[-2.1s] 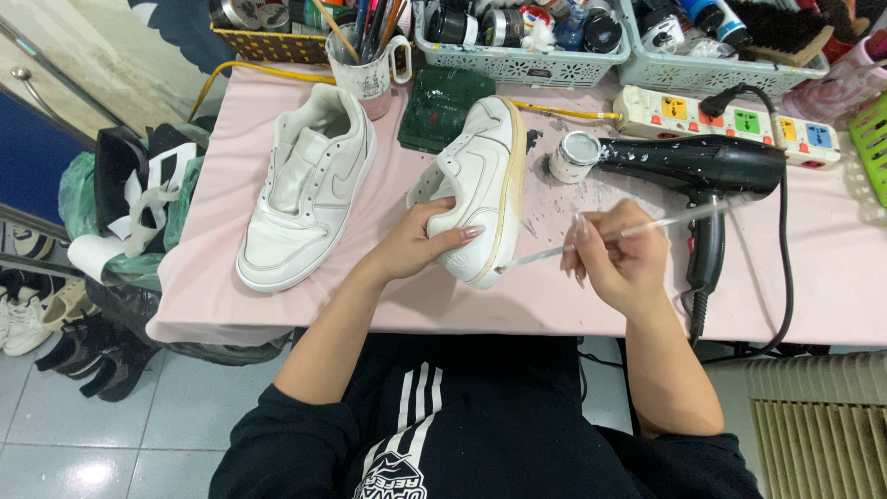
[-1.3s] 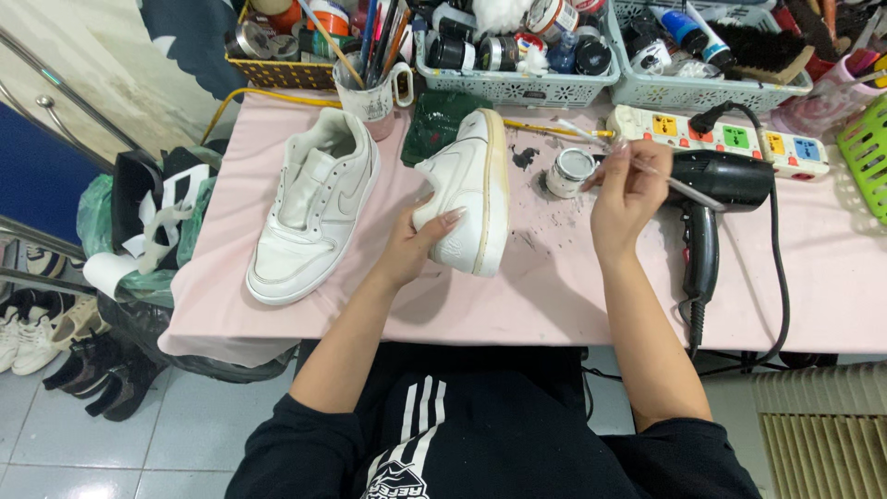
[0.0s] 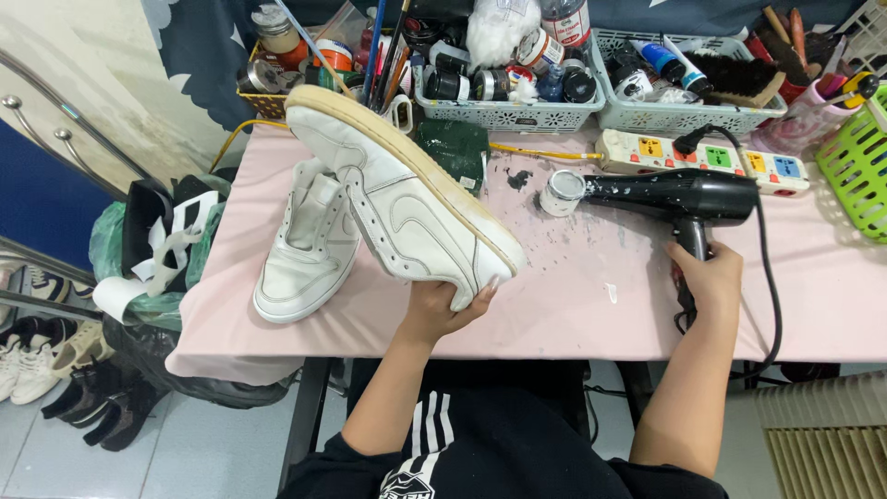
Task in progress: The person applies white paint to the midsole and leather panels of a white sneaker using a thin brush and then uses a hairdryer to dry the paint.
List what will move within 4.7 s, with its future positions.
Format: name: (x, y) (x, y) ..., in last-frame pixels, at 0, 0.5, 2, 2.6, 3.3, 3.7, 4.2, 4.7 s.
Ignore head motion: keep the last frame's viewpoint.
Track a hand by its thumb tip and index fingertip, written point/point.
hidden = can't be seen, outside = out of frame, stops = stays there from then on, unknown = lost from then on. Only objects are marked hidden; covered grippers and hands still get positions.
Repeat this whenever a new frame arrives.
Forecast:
white sneaker: (409, 201) (394, 202) (360, 214) (350, 213) (365, 211) (362, 209) (362, 200) (362, 192)
black hairdryer: (686, 198) (747, 222) (677, 278) (682, 270) (676, 263) (671, 260) (686, 261) (685, 243)
left hand: (487, 285)/(481, 270) (476, 286)/(469, 272) (453, 290)/(440, 277) (449, 289)/(437, 278) (461, 293)/(444, 275) (463, 293)/(441, 274) (467, 284)/(446, 261) (472, 285)/(448, 256)
right hand: (671, 245)/(682, 253) (724, 296)/(757, 285) (648, 302)/(700, 286) (657, 308)/(715, 288) (654, 299)/(699, 283) (653, 292)/(723, 275) (671, 304)/(737, 287) (676, 282)/(747, 259)

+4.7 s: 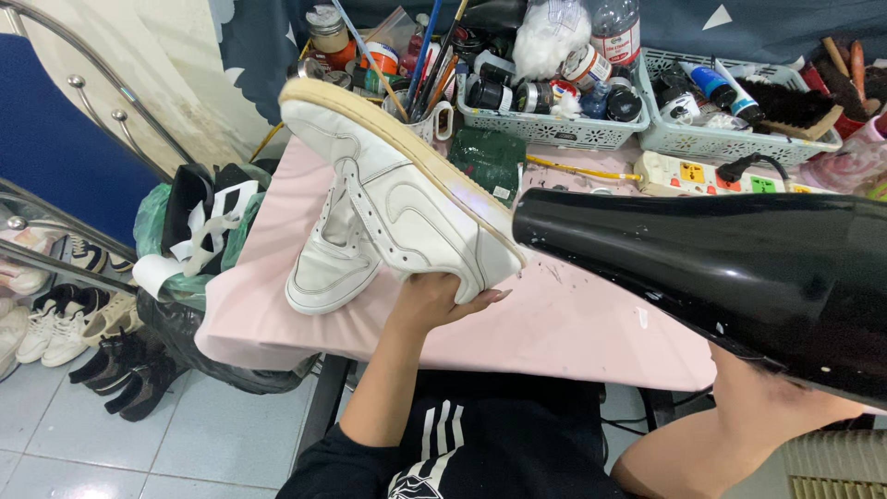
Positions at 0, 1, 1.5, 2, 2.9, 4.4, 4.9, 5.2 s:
white sneaker: (405, 191) (444, 197) (450, 198) (474, 216) (453, 232) (467, 244) (458, 233) (486, 230)
black hairdryer: (741, 277) (762, 295) (767, 294) (770, 318) (731, 319) (769, 311) (766, 318) (776, 330)
left hand: (502, 294)/(482, 263) (507, 277)/(489, 230) (513, 272)/(485, 220) (478, 279)/(481, 244) (381, 251)/(403, 206) (370, 247)/(398, 213) (398, 255)/(425, 216) (467, 273)/(479, 240)
right hand: (716, 315)/(796, 299) (731, 340)/(782, 347) (735, 330)/(767, 333) (726, 355)/(793, 365) (685, 340)/(776, 352) (761, 371)/(783, 371) (738, 365)/(778, 377) (749, 363)/(838, 386)

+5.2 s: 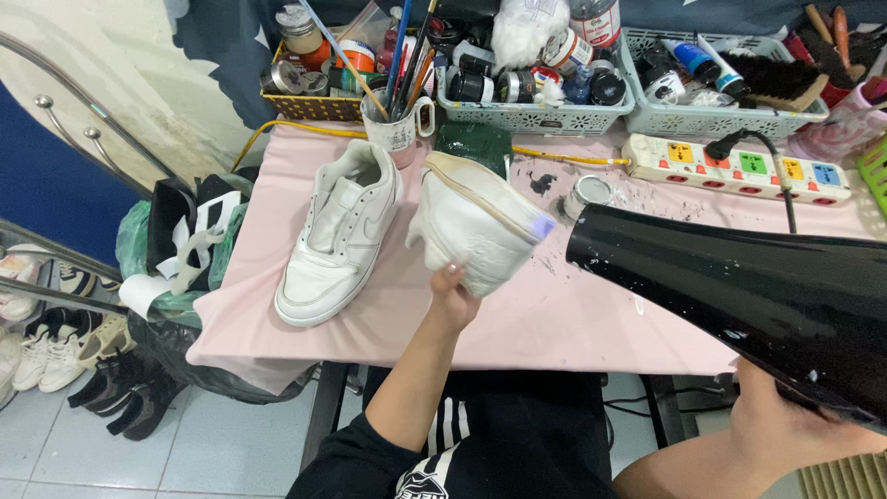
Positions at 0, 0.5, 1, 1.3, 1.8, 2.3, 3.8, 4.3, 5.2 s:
white sneaker: (475, 222) (459, 191) (457, 194) (447, 182) (465, 202) (430, 191) (442, 243) (425, 265) (429, 261)
thin clear-handled paintbrush: (507, 169) (507, 169) (507, 169) (507, 169) (507, 169) (507, 169) (669, 162) (663, 185) (625, 198)
black hairdryer: (776, 305) (790, 305) (774, 292) (768, 305) (767, 303) (739, 198) (706, 213) stops
left hand: (458, 267)/(469, 233) (504, 282)/(508, 252) (495, 295)/(498, 272) (480, 291)/(484, 265) (468, 272)/(461, 209) (411, 216)/(415, 179) (479, 182)/(456, 185) (488, 230)/(467, 217) (491, 223)/(476, 225)
right hand: (750, 340)/(843, 359) (773, 347)/(837, 338) (745, 327)/(808, 315) (731, 336)/(837, 330) (749, 319)/(809, 316) (710, 245)/(742, 242) (671, 171)/(675, 187) (678, 173)/(677, 186) (654, 190)/(654, 204)

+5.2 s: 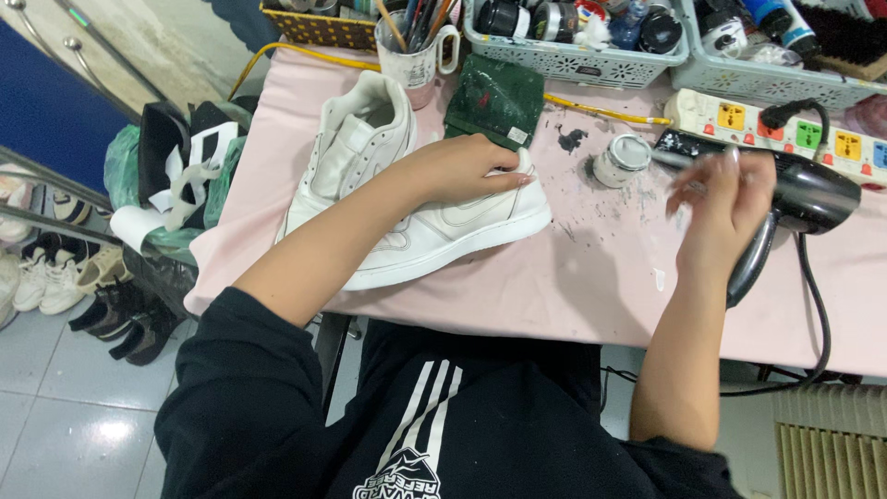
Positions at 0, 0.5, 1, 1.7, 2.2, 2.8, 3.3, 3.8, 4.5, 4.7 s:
thin clear-handled paintbrush: (707, 169) (595, 277) (598, 276) (599, 293) (567, 293) (561, 300) (537, 326) (576, 316) (528, 329) (583, 292)
right hand: (727, 157)/(723, 174) (572, 258)/(587, 263) (566, 253)/(587, 259) (562, 261)/(580, 264) (530, 271)/(546, 272) (526, 277)/(542, 281) (507, 295)/(522, 298) (546, 278)/(556, 284) (501, 299)/(512, 295) (555, 271)/(569, 272)

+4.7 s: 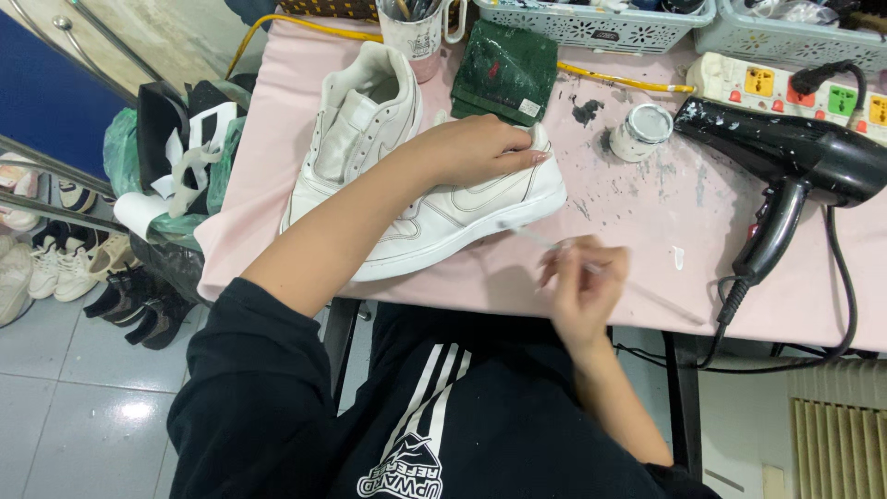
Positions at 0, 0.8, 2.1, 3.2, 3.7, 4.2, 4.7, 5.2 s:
white sneaker: (463, 208) (464, 214) (461, 211) (459, 212) (469, 184) (494, 203) stops
thin clear-handled paintbrush: (601, 273) (622, 280) (638, 264) (663, 271) (772, 247) (699, 94) (762, 118) (637, 234)
left hand: (542, 159)/(515, 168) (543, 164)/(511, 173) (538, 161)/(509, 169) (536, 161)/(503, 172) (516, 85)/(509, 124) (494, 88)/(484, 133) (494, 114)/(502, 112) (497, 115)/(501, 110)
right hand: (570, 251)/(586, 253) (582, 241)/(599, 247) (608, 241)/(621, 247) (639, 238)/(648, 250) (762, 217)/(761, 234) (667, 105)/(687, 107) (751, 100)/(762, 118) (594, 181)/(609, 197)

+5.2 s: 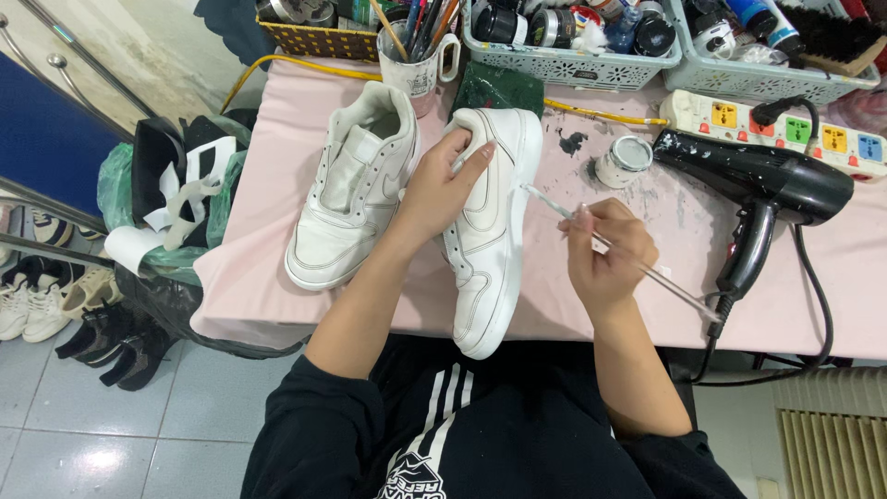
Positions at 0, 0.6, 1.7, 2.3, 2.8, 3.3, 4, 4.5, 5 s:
thin clear-handled paintbrush: (621, 252) (618, 256) (592, 257) (648, 276) (720, 157) (683, 186) (612, 234) (628, 239) (643, 260)
left hand: (489, 149)/(491, 144) (491, 149)/(488, 147) (487, 147)/(485, 151) (484, 142)/(485, 147) (501, 134)/(478, 146) (493, 130)/(486, 134) stops
right hand: (580, 206)/(594, 219) (570, 217)/(585, 241) (564, 216)/(575, 234) (594, 250)/(601, 263) (691, 136)/(700, 154) (671, 178)/(679, 195) (578, 213)/(591, 227) (586, 219)/(598, 231) (594, 238)/(606, 251)

